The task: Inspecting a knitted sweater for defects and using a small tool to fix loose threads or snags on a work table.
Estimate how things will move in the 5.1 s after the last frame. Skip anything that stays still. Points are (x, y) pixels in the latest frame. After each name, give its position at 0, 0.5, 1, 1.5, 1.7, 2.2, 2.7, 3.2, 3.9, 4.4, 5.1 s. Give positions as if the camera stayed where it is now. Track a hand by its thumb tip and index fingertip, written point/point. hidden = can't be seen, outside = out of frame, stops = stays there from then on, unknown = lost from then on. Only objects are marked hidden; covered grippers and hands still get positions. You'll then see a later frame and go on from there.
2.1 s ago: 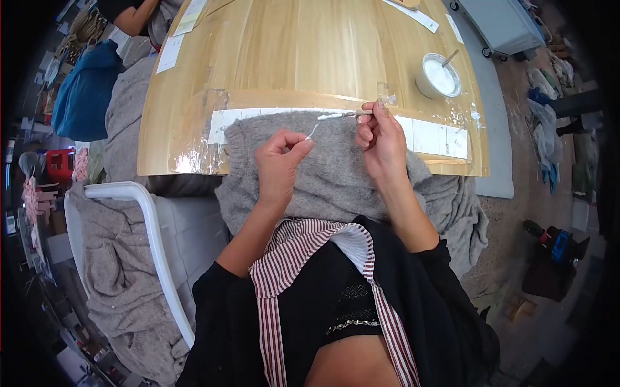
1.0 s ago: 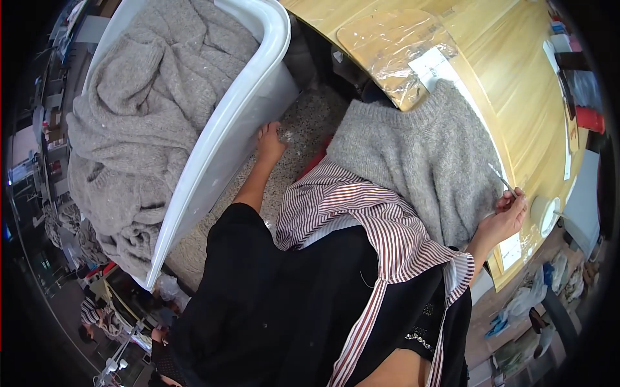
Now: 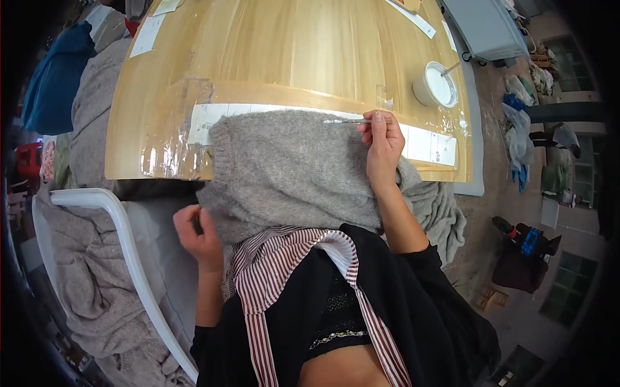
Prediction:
thin metal stick tool: (351, 121) (351, 115) (348, 110) (319, 102) (290, 105) (287, 97) (317, 100) (275, 99) (454, 95) (465, 104) (475, 112)
left hand: (203, 212)/(199, 209) (339, 183)/(339, 160) (337, 182)/(339, 160) (339, 181)/(344, 156) (339, 179)/(342, 156) (340, 179)/(342, 157) (339, 180)/(342, 157) (340, 176)/(342, 157) (196, 196)/(198, 185) (204, 191)/(204, 183) (206, 198)/(210, 194)
right hand: (379, 112)/(367, 116) (367, 109)/(357, 112) (364, 106)/(354, 109) (331, 96)/(324, 100) (311, 94)/(303, 99) (309, 85)/(301, 91) (332, 89)/(324, 94) (291, 87)/(289, 93) (451, 99)/(448, 100) (458, 107)/(455, 109) (376, 179)/(373, 159)

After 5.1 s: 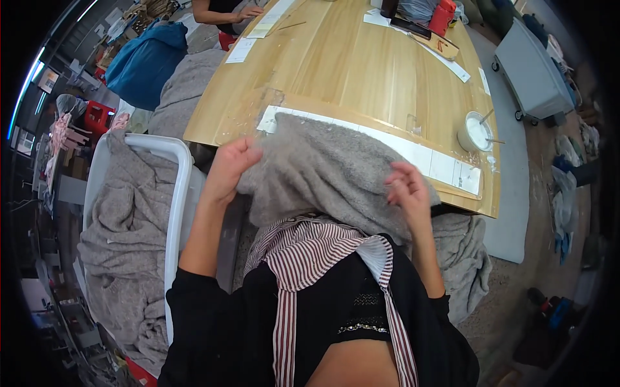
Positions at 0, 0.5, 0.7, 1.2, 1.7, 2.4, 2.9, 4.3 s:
grey knitted sweater: (329, 174) (378, 101) (364, 107) (381, 110) (375, 77) (362, 76) (360, 95) (361, 103)
left hand: (260, 151)/(263, 152) outside (294, 12)/(301, 12) (268, 27)/(272, 25) (332, 58)/(329, 62) (296, 76)/(293, 78) (283, 107)/(278, 112) (365, 178)/(368, 153)
right hand: (393, 182)/(394, 167) (449, 33)/(443, 30) (399, 19)/(416, 7) (403, 96)/(397, 85) (374, 130)/(380, 116) (351, 117)/(352, 102) (376, 151)/(367, 141) (492, 135)/(492, 134)

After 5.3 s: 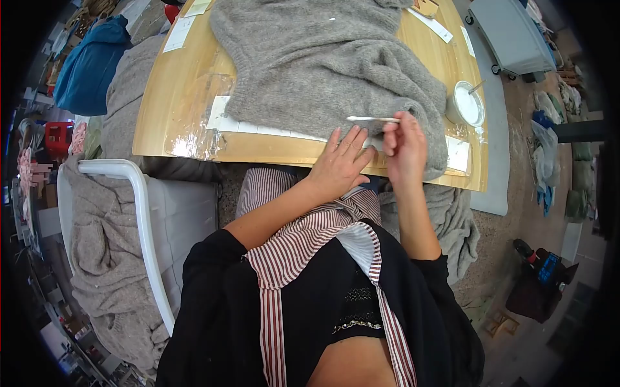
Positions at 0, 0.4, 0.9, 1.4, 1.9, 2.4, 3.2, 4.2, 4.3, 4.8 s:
grey knitted sweater: (325, 73) (325, 73) (325, 73) (325, 73) (325, 73) (325, 73) (322, 60) (189, 30) (62, 182) (121, 96)
thin metal stick tool: (374, 119) (348, 122) (327, 112) (313, 102) (272, 103) (308, 108) (487, 109) hidden hidden hidden
left hand: (365, 181)/(372, 149) (362, 186)/(373, 150) (363, 179)/(369, 146) (365, 179)/(375, 148) (363, 166)/(371, 144) (363, 177)/(374, 149) outside (87, 91)/(74, 74) (53, 266)/(47, 266) (169, 238)/(160, 226)
right hand: (410, 117)/(399, 116) (367, 113)/(360, 117) (354, 99)/(346, 103) (326, 92)/(323, 97) (284, 90)/(282, 95) (322, 95)/(319, 101) (506, 120)/(499, 119) (217, 1)/(209, 10) (56, 159)/(61, 153) (255, 226)/(245, 208)

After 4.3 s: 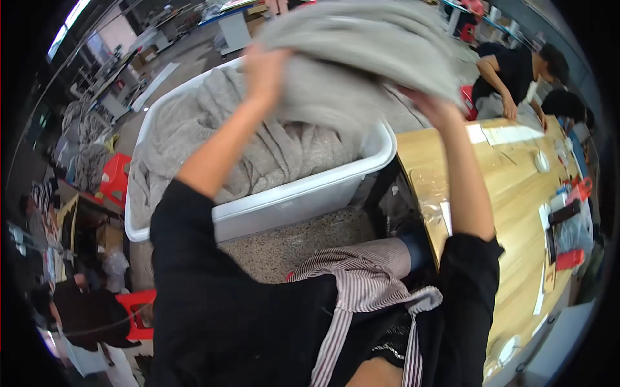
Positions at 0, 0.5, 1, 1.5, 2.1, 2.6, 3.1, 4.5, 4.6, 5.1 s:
grey knitted sweater: (354, 63) (425, 108) stops
grey knitted sweater: hidden outside outside outside outside (463, 316) (470, 332) (477, 343) (455, 362) (442, 325)
left hand: (291, 57)/(280, 45) (360, 206)/(376, 198) (429, 308)/(431, 311) (429, 327)/(433, 329) (468, 332)/(465, 337) (396, 268)/(416, 251) (429, 274)/(439, 275) (457, 158)/(467, 177) (401, 220)/(409, 218) (389, 292)/(411, 282)
right hand: (407, 72)/(398, 69) (391, 275)/(399, 260) (358, 376)/(378, 378) outside unknown

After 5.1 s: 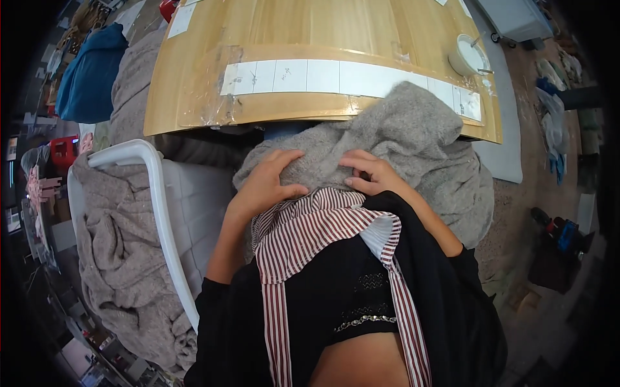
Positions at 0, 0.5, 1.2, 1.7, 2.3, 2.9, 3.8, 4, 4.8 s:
grey knitted sweater: (373, 140) (358, 145) (346, 154) (334, 126) (337, 137) (297, 129) stops
thin metal stick tool: (484, 71) (484, 71) (484, 71) (484, 71) (484, 71) (497, 59) (364, 62) (359, 59) (324, 48)
left hand: (301, 192)/(300, 157) (291, 172)/(290, 142) (189, 113)/(197, 103) (238, 77)/(245, 74) (251, 85)/(242, 74) (332, 120)/(330, 97) (361, 126)/(361, 99) stops
right hand: (350, 183)/(341, 169) (325, 118)/(331, 122) (496, 175)/(493, 165) (431, 85)/(432, 88) (483, 83)/(495, 84) (513, 63)/(508, 64) (383, 55)/(375, 60) (373, 52)/(367, 59) (335, 39)/(331, 46)

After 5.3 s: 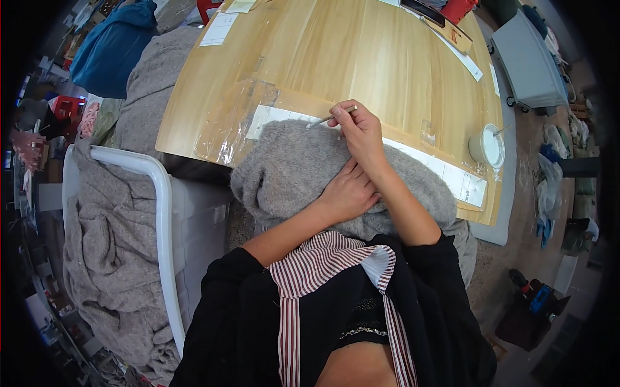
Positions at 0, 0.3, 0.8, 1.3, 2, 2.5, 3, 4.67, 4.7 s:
grey knitted sweater: (305, 172) (305, 172) (345, 176) (351, 167) (430, 87) (386, 64) (375, 48) (398, 90) (398, 90)
thin metal stick tool: (327, 118) (325, 120) (507, 163) (504, 166) (504, 166) (504, 166) (504, 166) (511, 165) (512, 167)
left hand: (379, 197)/(383, 172) (379, 195)/(383, 172) (236, 192)/(229, 176) (273, 180)/(274, 176) (417, 65)/(402, 63) (286, 44)/(290, 49) (266, 60)/(264, 66) (353, 169)/(352, 148) (358, 171)/(358, 150)
right hand: (337, 109)/(332, 113) (334, 109)/(330, 114) (519, 164)/(517, 160) (445, 181)/(447, 163) outside (405, 134)/(421, 107) (453, 64)/(453, 54) (516, 166)/(512, 167) (518, 170)/(513, 169)

